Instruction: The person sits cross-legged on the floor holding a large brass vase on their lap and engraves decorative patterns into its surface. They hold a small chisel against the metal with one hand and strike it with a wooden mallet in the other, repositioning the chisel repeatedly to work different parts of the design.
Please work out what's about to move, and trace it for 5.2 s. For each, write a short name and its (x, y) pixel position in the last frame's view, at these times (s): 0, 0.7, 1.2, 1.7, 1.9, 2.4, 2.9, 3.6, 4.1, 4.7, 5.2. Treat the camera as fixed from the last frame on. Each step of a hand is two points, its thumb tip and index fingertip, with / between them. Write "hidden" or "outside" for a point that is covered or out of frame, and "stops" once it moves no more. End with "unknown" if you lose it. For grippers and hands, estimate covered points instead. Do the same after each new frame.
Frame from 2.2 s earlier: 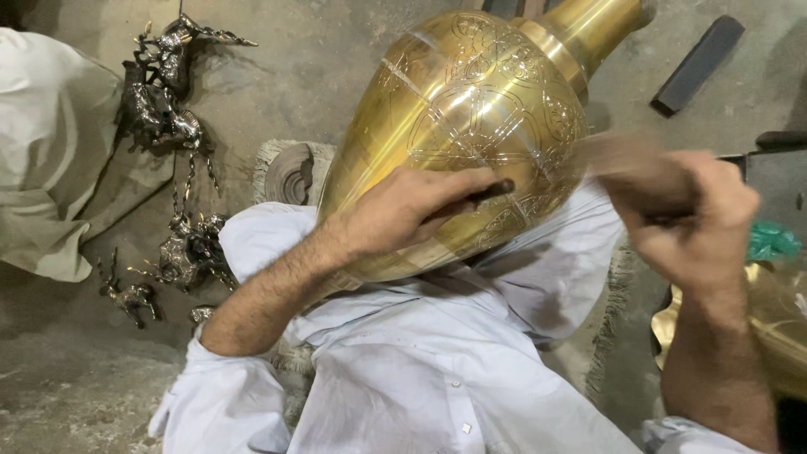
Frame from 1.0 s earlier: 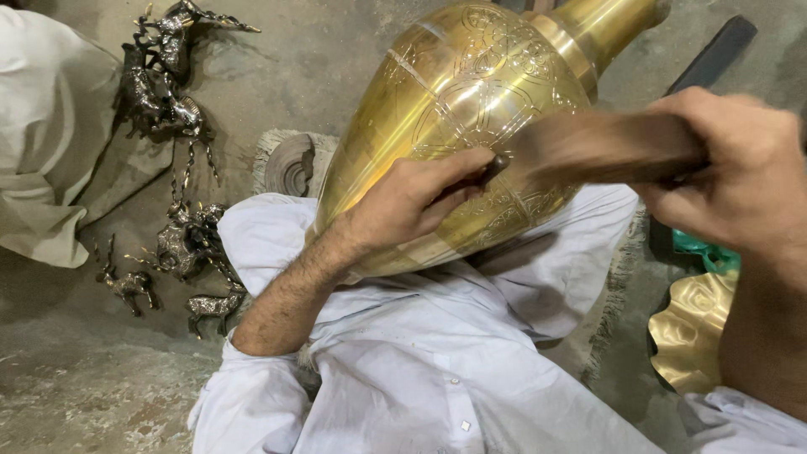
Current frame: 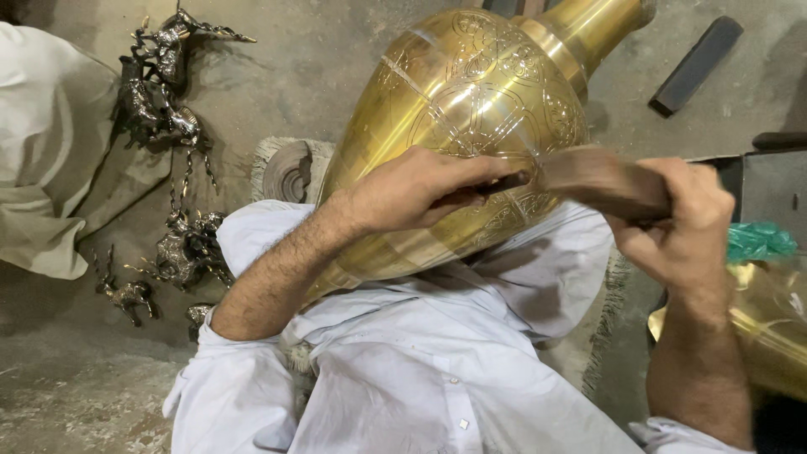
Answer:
small dark metal chisel: (502, 183) (492, 154) (485, 174) (503, 178) (502, 184) (522, 197) (521, 211) (519, 218) (509, 205) (517, 171) (431, 117)
wooden stick mallet: (618, 187) (597, 182) (594, 150) (620, 162) (609, 172) (658, 212) (682, 239) (603, 239) (594, 224) (689, 169) (744, 126)
large engraved brass vase: (454, 144) (455, 145) (453, 149) (457, 146) (458, 148) (464, 151) (459, 160) (457, 162) (463, 153) (476, 129) (472, 97)
left hand: (478, 207)/(510, 169) (478, 186)/(498, 137) (471, 193)/(494, 142) (488, 195)/(518, 158) (490, 200)/(526, 167) (497, 213)/(540, 190) (489, 225)/(533, 203) (488, 227)/(528, 212) (483, 216)/(530, 197) (489, 193)/(527, 154) (443, 145)/(434, 102)
right hand: (611, 203)/(638, 168) (584, 211)/(615, 195) (622, 166)/(637, 137) (613, 176)/(639, 136) (621, 182)/(638, 156) (597, 204)/(629, 194) (587, 217)/(615, 208) (563, 228)/(592, 231) (591, 220)/(612, 213) (623, 180)/(655, 162) (627, 187)/(705, 122)

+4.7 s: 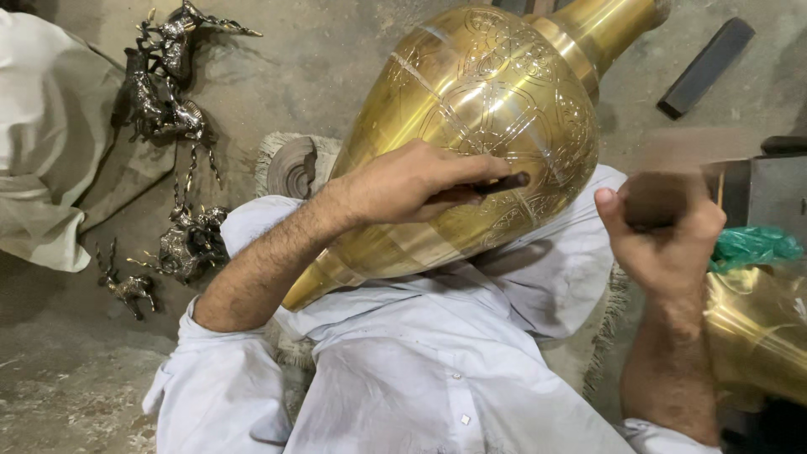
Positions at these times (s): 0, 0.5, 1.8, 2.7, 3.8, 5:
small dark metal chisel: (502, 184) (419, 133) (456, 182) (464, 182) (435, 166) (464, 167)
wooden stick mallet: (668, 183) (713, 147) (544, 142) (563, 139) (566, 122) (566, 106)
large engraved brass vase: (463, 144) (458, 114) (411, 164) (386, 170) (398, 170) (404, 159)
left hand: (476, 204)/(510, 169) (431, 160)/(422, 118) (457, 195)/(469, 165) (458, 199)/(470, 166) (441, 191)/(422, 159) (455, 196)/(452, 168)
right hand: (605, 193)/(637, 176) (606, 201)/(678, 141) (521, 162)/(524, 117) (520, 161)/(525, 117) (608, 152)/(613, 118) (564, 143)/(534, 98)

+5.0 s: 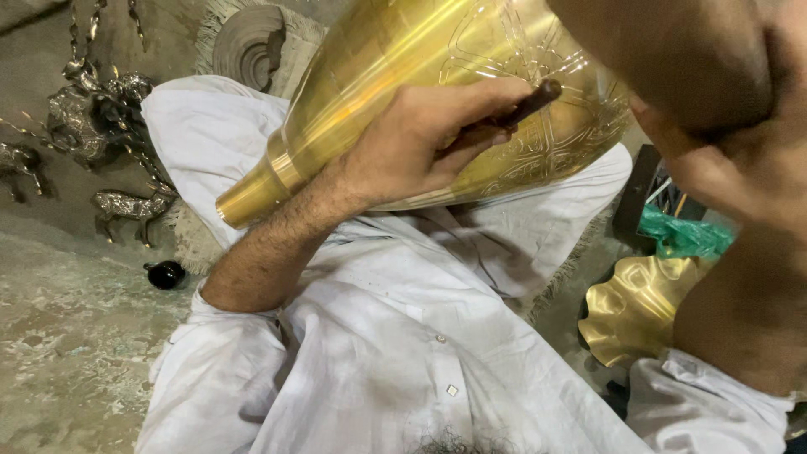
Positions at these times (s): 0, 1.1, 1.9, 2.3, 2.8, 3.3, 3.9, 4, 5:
small dark metal chisel: (527, 106) (518, 114) (531, 116) (534, 113) (538, 110) (542, 107) (590, 160) (615, 127) (577, 73)
wooden stick mallet: (675, 61) (625, 70) (770, 92) (549, 83) (417, 169) (718, 72) (603, 183) (611, 179) (630, 158)
large engraved brass vase: (454, 76) (467, 69) (481, 69) (473, 75) (458, 67) (498, 52) (496, 71) (500, 69) (487, 90)
left hand: (501, 140)/(514, 104) (505, 136)/(532, 93) (506, 145)/(545, 102) (472, 140)/(480, 118) (445, 166)/(445, 144) (511, 134)/(551, 91) (543, 162)/(593, 149) (558, 146)/(616, 121) (527, 110)/(592, 50)
right hand: (643, 107)/(649, 39) (671, 108)/(700, 59) (646, 146)/(694, 95) (660, 105)/(669, 68) (530, 114)/(545, 96) (609, 148)/(653, 127) (545, 212)/(577, 198) (551, 208)/(584, 195) (582, 206)/(614, 199)

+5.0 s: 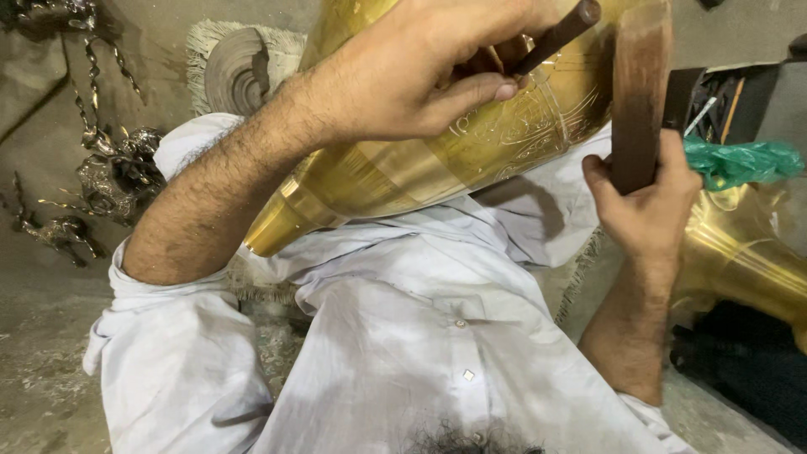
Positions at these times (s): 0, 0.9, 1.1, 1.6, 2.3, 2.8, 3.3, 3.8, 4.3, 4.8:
small dark metal chisel: (550, 43) (523, 50) (501, 44) (471, 57) (502, 69) (498, 29) (585, 145) (584, 137) (579, 129) (579, 129)
wooden stick mallet: (639, 101) (688, 37) (695, 13) (656, 6) outside (744, 33) (617, 173) (718, 192) (762, 151) (669, 142)
large engraved brass vase: (460, 82) (461, 86) (463, 77) (470, 73) (467, 61) (482, 65) (505, 73) (503, 60) stops
left hand: (507, 91)/(560, 17) (485, 95)/(503, 38) (484, 95)/(483, 29) (479, 103)/(468, 61) (488, 107)/(488, 63) (496, 88)/(514, 26) (546, 132)/(587, 124) (534, 142)/(580, 125) (534, 141)/(580, 117) (536, 137)/(576, 115)
right hand: (596, 161)/(629, 148) (647, 74)/(680, 26) (649, 57)/(672, 8) unknown

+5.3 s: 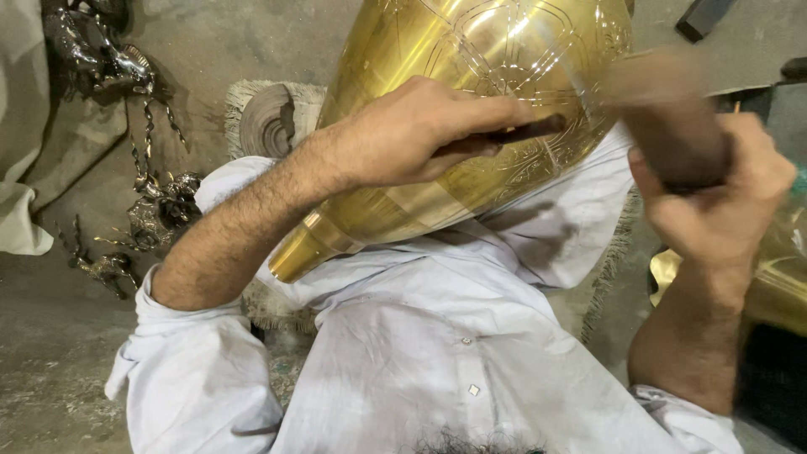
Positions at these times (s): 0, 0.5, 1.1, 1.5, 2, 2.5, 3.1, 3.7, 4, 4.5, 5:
small dark metal chisel: (525, 131) (506, 126) (456, 116) (440, 160) hidden hidden (453, 165) (480, 153) (481, 128) (427, 98) (221, 189)
wooden stick mallet: (671, 126) (751, 88) (725, 53) (734, 75) (654, 170) (664, 181) (642, 194) (634, 198) (639, 196) (628, 172) (624, 164)
large engraved brass vase: (473, 101) (464, 105) (462, 100) (476, 86) (485, 97) (516, 105) (512, 120) (545, 123) (545, 113) (524, 106) (421, 98)
left hand: (494, 157)/(541, 115) (483, 152)/(514, 108) (458, 146)/(455, 101) (468, 194)/(466, 170) (553, 440)/(560, 435) (580, 449)/(592, 424) (454, 181)/(469, 151) (492, 166)/(484, 139) (492, 152)/(485, 110) (446, 124)/(432, 87) (230, 174)/(214, 167)
right hand: (630, 158)/(664, 141) (646, 155)/(695, 128) (631, 96)/(648, 46) (607, 146)/(643, 123) (574, 213)/(590, 213) (579, 218)/(593, 217) (580, 219)/(594, 212) (582, 219)/(595, 212) (587, 213)/(599, 206) (584, 182)/(596, 178) (576, 171)/(592, 170)

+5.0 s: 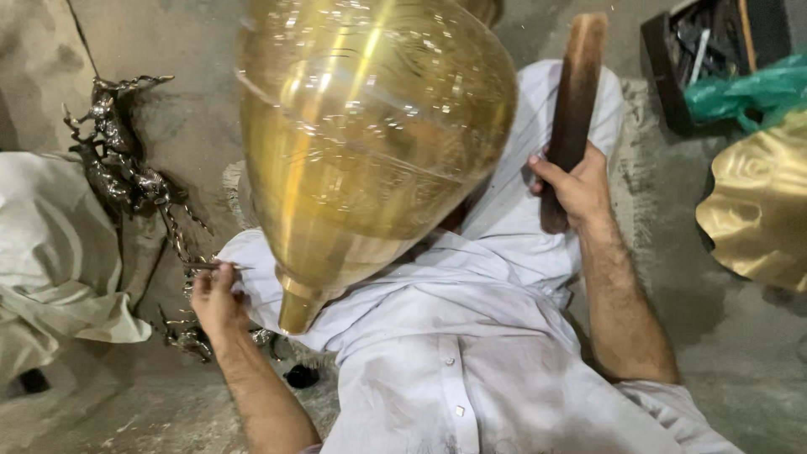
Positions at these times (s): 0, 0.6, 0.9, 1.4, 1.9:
small dark metal chisel: (214, 266) (187, 211) (275, 165) (294, 138) (299, 140)
wooden stick mallet: (571, 120) (594, 132) (618, 131) (600, 122) (605, 122)
large engraved brass vase: (368, 120) (346, 129) (295, 151) (286, 167) (305, 170)
left hand: (217, 251)/(203, 249) (216, 219)/(195, 199) (290, 204)/(267, 160) (309, 182)/(285, 133) (312, 185)/(287, 136)
right hand: (520, 146)/(539, 137) (514, 162)/(539, 143) (548, 166)/(570, 151) (532, 191)/(561, 164) (531, 194)/(556, 163)

